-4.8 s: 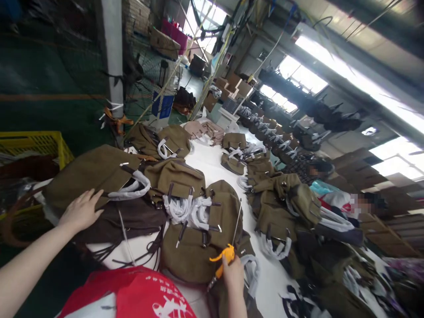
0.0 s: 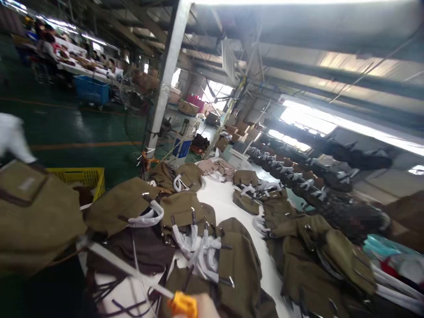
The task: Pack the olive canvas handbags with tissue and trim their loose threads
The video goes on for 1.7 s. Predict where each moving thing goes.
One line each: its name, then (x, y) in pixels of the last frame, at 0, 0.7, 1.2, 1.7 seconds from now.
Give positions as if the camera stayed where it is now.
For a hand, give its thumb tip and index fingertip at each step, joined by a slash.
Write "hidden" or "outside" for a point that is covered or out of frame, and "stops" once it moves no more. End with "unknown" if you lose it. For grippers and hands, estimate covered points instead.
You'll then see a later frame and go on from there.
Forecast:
orange air blow gun: hidden (225, 278) (253, 313) (244, 314)
olive canvas handbag: (185, 287) (185, 287) (185, 287) (194, 290)

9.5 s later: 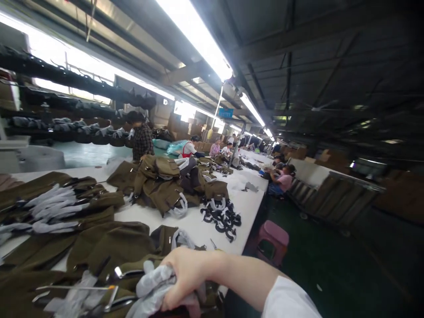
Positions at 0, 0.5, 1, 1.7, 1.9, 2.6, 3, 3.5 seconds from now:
orange air blow gun: (111, 292) (111, 292) (111, 292) (110, 300) (104, 303) (107, 301) stops
olive canvas handbag: (176, 300) (202, 188) hidden hidden hidden hidden hidden hidden
right hand: (165, 313)/(164, 299) (219, 158)/(220, 158) (195, 174)/(194, 178) outside outside outside outside (136, 295)/(119, 295)

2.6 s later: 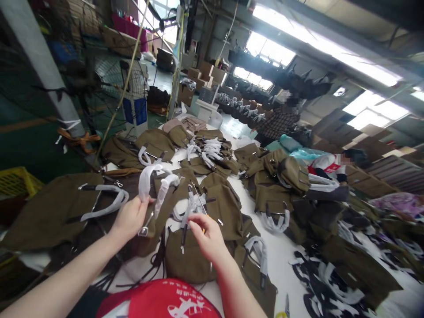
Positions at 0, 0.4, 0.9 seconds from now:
olive canvas handbag: (151, 216) (187, 260) (193, 309)
left hand: (149, 199)/(152, 203) (181, 258)/(182, 259) (210, 284)/(203, 286)
right hand: (189, 223)/(187, 218) (192, 250)/(191, 252) (253, 278)/(240, 256)

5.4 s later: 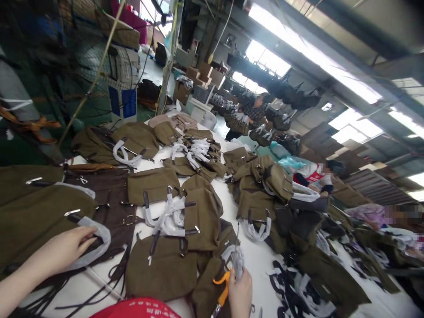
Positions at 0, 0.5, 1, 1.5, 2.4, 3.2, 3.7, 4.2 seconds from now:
olive canvas handbag: (36, 225) outside stops
olive canvas handbag: (161, 267) (154, 267) outside outside outside outside (133, 316) (121, 242)
left hand: (96, 235)/(99, 233) (117, 264)/(124, 260) outside/(146, 289) (145, 275)/(136, 303) (146, 278)/(137, 305) (136, 291)/(136, 287) (138, 244)/(130, 230) (118, 218)/(124, 208)

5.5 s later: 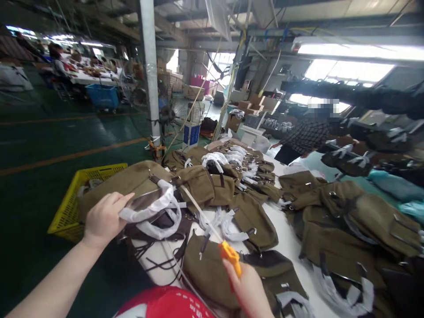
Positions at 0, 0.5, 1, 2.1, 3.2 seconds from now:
orange air blow gun: (230, 255) (229, 271) (299, 294) (287, 307) (287, 307)
olive canvas handbag: (126, 194) (128, 199) (130, 201) (144, 208) (144, 208)
olive canvas handbag: (205, 268) (205, 268) (205, 268) (224, 282) (218, 271)
right hand: (220, 265)/(223, 282) (224, 272)/(230, 293) (299, 288)/(281, 294) (250, 278)/(248, 268) (235, 243)/(231, 247)

